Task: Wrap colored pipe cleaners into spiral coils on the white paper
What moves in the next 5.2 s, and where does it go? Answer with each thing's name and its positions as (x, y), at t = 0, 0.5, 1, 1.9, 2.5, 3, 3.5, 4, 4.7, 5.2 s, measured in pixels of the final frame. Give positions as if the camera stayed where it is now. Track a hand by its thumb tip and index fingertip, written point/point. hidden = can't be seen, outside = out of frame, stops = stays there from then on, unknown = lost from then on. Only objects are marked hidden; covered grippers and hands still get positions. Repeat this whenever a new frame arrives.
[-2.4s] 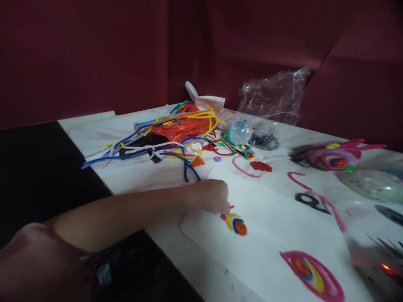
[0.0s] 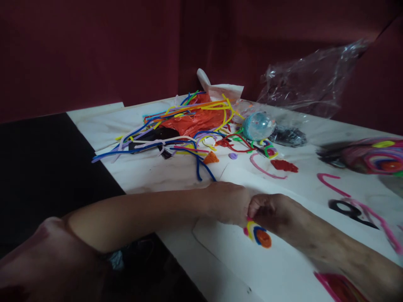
small orange, blue and yellow pipe cleaner coil: (259, 235) (259, 235) (259, 234) (259, 232) (261, 234) (262, 237) (264, 238) (259, 236) (262, 240) (267, 240)
left hand: (244, 229)/(249, 222) (247, 230)/(253, 221) (246, 229)/(248, 220) (249, 229)/(249, 221) (250, 228)/(258, 228) (252, 229)/(256, 228) (247, 225)/(250, 225) (247, 230)/(247, 225) (245, 242)/(252, 238) (241, 243)/(255, 238)
right hand: (251, 218)/(249, 224) (255, 212)/(247, 219) (257, 211)/(250, 217) (262, 262)/(240, 258) (262, 272)/(241, 255) (260, 278)/(242, 244) (323, 265)/(287, 240) (277, 238)/(252, 222) (269, 247)/(252, 225) unknown

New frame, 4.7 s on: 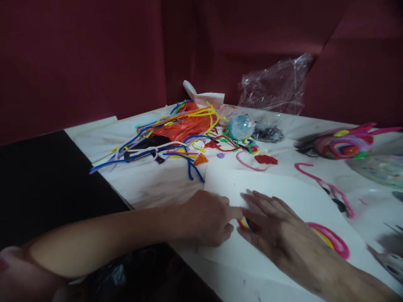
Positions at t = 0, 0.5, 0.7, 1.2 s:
white paper sheet: (274, 231) (276, 233) (274, 233) (274, 241)
left hand: (231, 227)/(239, 224) (229, 228)/(241, 223) (232, 218)/(237, 220) (234, 212)/(241, 213)

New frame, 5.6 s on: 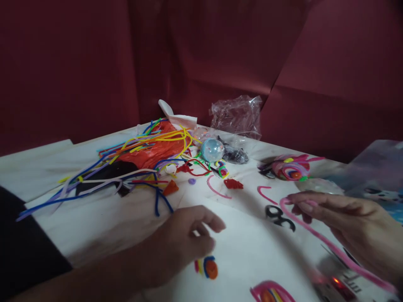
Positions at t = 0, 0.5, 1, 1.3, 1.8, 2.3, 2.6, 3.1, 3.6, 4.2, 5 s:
long light pink pipe cleaner: hidden (264, 244) (257, 236) (255, 280) (226, 263) (224, 258) (228, 264) (227, 263) (228, 266) (228, 267) (230, 271)
left hand: (216, 244)/(220, 232) (276, 275)/(259, 270) (228, 238)/(225, 244) (219, 234)/(212, 241) (197, 250)/(194, 246) (186, 262)/(192, 257) (194, 272)/(198, 259) (197, 269)/(195, 264) (197, 272)/(193, 261) (191, 260)/(194, 263) (196, 268)/(199, 262)

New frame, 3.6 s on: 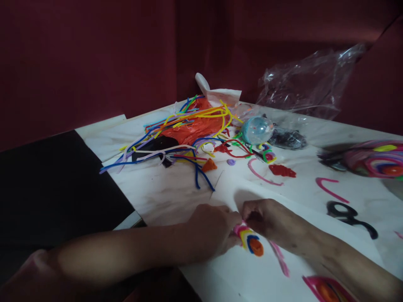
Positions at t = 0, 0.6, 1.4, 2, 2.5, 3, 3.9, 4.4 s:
long light pink pipe cleaner: (274, 245) (274, 246) (277, 250) (281, 254) (284, 258) (274, 244) (271, 232) (273, 255)
left hand: (240, 241)/(235, 231) (233, 230)/(236, 233) (239, 237)/(241, 233) (238, 237)/(242, 231) (238, 235)/(244, 230) (238, 220)/(236, 219) (244, 232)/(240, 222) (248, 217)/(244, 219)
right hand: (253, 223)/(247, 228) (252, 224)/(245, 228) (258, 223)/(251, 229) (260, 225)/(253, 232) (248, 223)/(250, 226) (244, 215)/(250, 218) unknown

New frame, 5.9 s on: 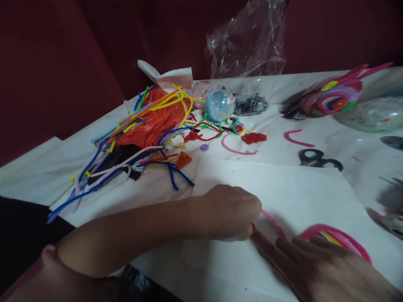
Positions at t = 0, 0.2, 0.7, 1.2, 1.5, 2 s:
long light pink pipe cleaner: (269, 218) (273, 222) (268, 215) (273, 221) (260, 210) (260, 210)
left hand: (246, 226)/(243, 225) (246, 227)/(246, 223) (247, 218)/(246, 217) (250, 224)/(251, 219) (237, 239)/(257, 242) (245, 260)/(248, 245)
right hand: (296, 266)/(250, 238) (299, 274)/(257, 247) unknown

